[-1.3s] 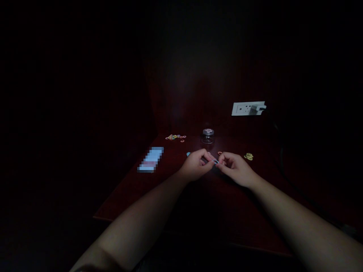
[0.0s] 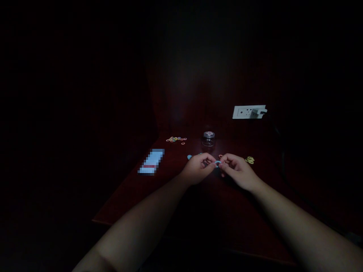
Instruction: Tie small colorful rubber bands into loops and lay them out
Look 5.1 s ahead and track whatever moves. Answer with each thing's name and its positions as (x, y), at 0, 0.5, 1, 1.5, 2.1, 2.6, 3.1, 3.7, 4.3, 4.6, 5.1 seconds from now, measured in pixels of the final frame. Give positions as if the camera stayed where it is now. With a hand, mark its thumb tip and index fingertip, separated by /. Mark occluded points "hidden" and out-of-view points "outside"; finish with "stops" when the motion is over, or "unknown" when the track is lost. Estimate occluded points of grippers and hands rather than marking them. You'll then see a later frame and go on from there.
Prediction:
left hand: (217, 164)/(217, 165) (217, 163)/(216, 165) (218, 161)/(216, 163) (219, 162)/(216, 161) (218, 163)/(216, 162) (217, 164)/(214, 164) (217, 165)/(216, 154) (217, 163)/(217, 158) stops
right hand: (218, 163)/(221, 166) (222, 160)/(221, 162) (219, 165)/(215, 159) (220, 162)/(217, 160) (220, 162)/(217, 160) (220, 162)/(219, 162) (220, 162)/(219, 162) (220, 162)/(220, 159) (219, 163)/(219, 160) (220, 163)/(218, 162) (220, 162)/(220, 164)

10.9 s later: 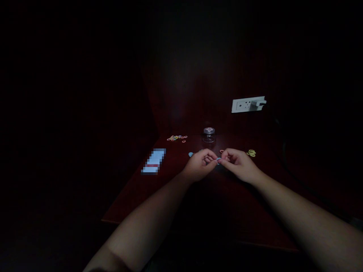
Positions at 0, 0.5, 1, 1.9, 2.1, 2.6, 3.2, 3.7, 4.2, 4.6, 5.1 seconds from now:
right hand: (218, 161)/(223, 163) (217, 163)/(225, 164) (218, 163)/(224, 162) (219, 161)/(223, 163) (218, 162)/(223, 163) (220, 160)/(223, 161) (221, 158)/(222, 160) (222, 159)/(224, 161) (222, 158)/(222, 159) (220, 162)/(217, 158) (219, 159)/(217, 159)

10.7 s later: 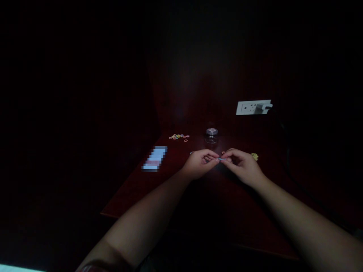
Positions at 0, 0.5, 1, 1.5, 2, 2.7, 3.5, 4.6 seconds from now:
light blue rubber band: (220, 159) (220, 160) (221, 159) (220, 159) (193, 148) (192, 151) stops
left hand: (220, 161)/(219, 158) (220, 162)/(219, 160) (219, 161)/(218, 158) (219, 160)/(217, 158) (191, 147)/(191, 146) (190, 151)/(191, 149) (192, 150)/(190, 150) (189, 153)/(191, 150)

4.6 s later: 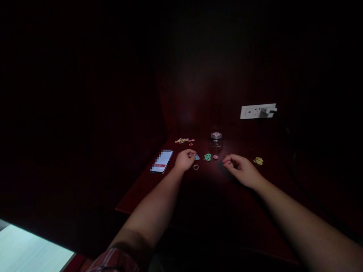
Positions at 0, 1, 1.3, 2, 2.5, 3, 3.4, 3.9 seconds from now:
salmon pink rubber band: (191, 144) (191, 144) (191, 144) (189, 147) (186, 154) (214, 159) (223, 161) (223, 161)
left hand: (194, 156)/(196, 154) (188, 149)/(190, 148) (193, 148)/(193, 143) (189, 146)/(189, 148) (186, 153)/(186, 153) (215, 159)/(212, 156) (223, 162)/(222, 160) (223, 164)/(222, 162)
right hand: (224, 164)/(223, 164) (219, 173)/(221, 175) (219, 176)/(228, 179) (226, 173)/(235, 175) (224, 168)/(231, 174) (217, 170)/(219, 170) (220, 177)/(221, 174) (225, 163)/(222, 161)

